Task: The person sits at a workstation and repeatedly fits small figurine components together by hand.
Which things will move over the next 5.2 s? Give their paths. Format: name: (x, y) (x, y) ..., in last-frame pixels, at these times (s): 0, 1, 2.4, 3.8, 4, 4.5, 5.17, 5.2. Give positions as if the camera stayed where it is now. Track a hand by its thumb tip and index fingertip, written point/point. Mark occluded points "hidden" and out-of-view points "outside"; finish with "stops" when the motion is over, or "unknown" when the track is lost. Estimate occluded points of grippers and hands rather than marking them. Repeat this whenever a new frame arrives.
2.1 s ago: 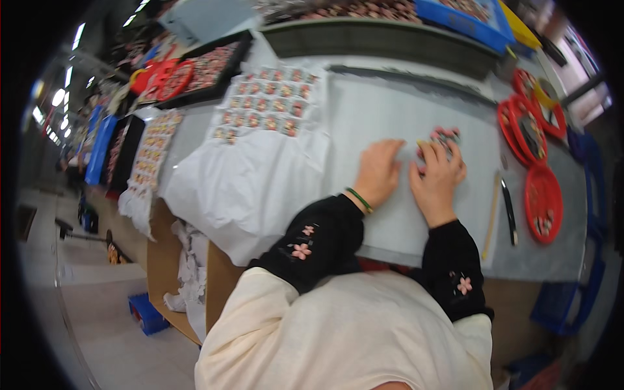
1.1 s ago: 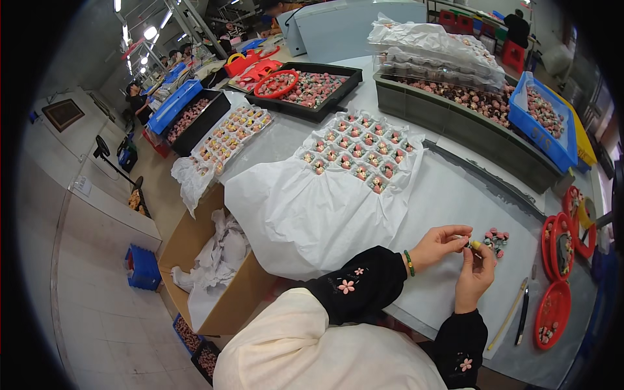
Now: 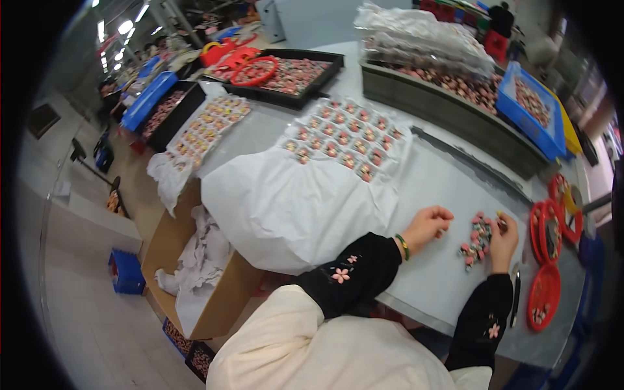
small pink-capped figurine: (445, 212) (447, 214) (386, 167) (324, 166) stops
small pink-capped figurine: (501, 225) (459, 219) (397, 159) (327, 163) stops
small pink-capped figurine: hidden hidden hidden (461, 237) (454, 220) (461, 222) stops
left hand: (446, 223)/(449, 218) (450, 221)/(453, 207) (402, 169)/(401, 147) (460, 243)/(461, 228) (452, 222)/(457, 215) (454, 216)/(460, 208) (457, 213)/(459, 208) (459, 214)/(461, 209)
right hand: (492, 221)/(499, 212) (456, 227)/(471, 209) (484, 227)/(469, 219) (496, 224)/(500, 217) (483, 225)/(484, 218) (457, 229)/(468, 217) (442, 328)/(433, 302) (442, 330)/(433, 305)

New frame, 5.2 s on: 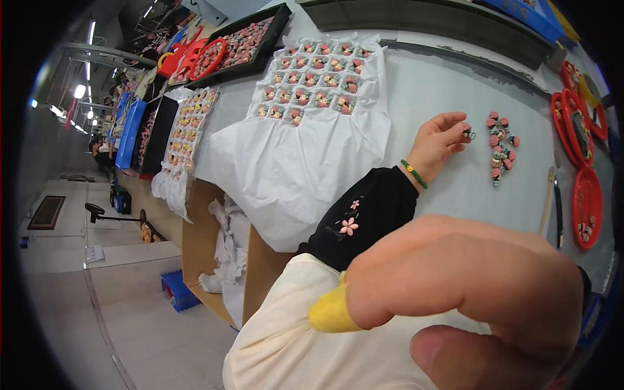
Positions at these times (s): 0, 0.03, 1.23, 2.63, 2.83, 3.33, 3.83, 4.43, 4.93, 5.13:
small pink-capped figurine: (468, 134) (470, 135) (459, 133) hidden hidden (463, 147) hidden hidden (307, 127) (307, 127)
small pink-capped figurine: hidden hidden (493, 158) (467, 151) (470, 149) (476, 146) hidden hidden (308, 121) (308, 121)
small pink-capped figurine: hidden hidden hidden hidden hidden hidden hidden (491, 175) (472, 155) (470, 154)
left hand: (458, 124)/(460, 117) (460, 125)/(463, 118) (450, 123)/(454, 115) (458, 135)/(462, 122) (462, 143)/(466, 127) (469, 158)/(471, 130) (312, 126)/(306, 109) (337, 126)/(311, 104) (465, 146)/(468, 147) (462, 148)/(469, 145)
right hand: (423, 310)/(379, 286) (421, 314)/(379, 291) (491, 161)/(493, 145) (475, 153)/(480, 139) (472, 152)/(476, 138) (491, 145)/(482, 137) (492, 149)/(479, 140) (498, 167)/(507, 157) (470, 160)/(476, 148) (470, 161)/(475, 150)

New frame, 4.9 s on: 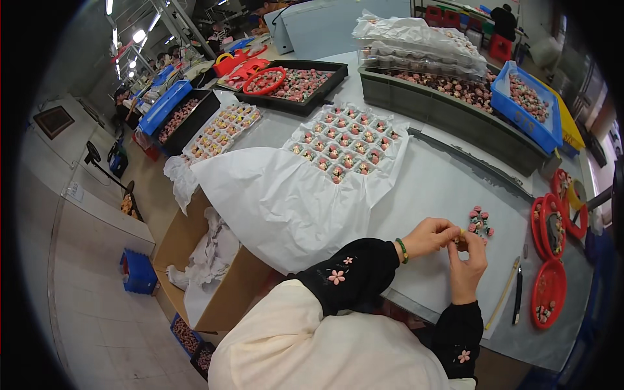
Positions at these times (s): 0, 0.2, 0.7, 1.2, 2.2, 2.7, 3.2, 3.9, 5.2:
small pink-capped figurine: (458, 239) (457, 239) (456, 233) (454, 241) (437, 242) (438, 245) (442, 232) (449, 243) hidden
small pink-capped figurine: hidden hidden hidden hidden (471, 237) (456, 238) (456, 240) (458, 247) hidden
left hand: (455, 231)/(457, 233) (452, 233)/(458, 232) (450, 228)/(458, 224) (450, 232)/(456, 233) (447, 227)/(451, 231) (452, 233)/(456, 234) (447, 230)/(456, 222) (453, 253)/(463, 236) (387, 188)/(375, 162)
right hand: (456, 242)/(463, 234) (455, 244)/(461, 236) (454, 241)/(468, 230) (454, 246)/(463, 238) (468, 238)/(475, 227) (455, 244)/(465, 230) (459, 245)/(469, 234) (474, 241)/(466, 239) (476, 246)/(467, 246)

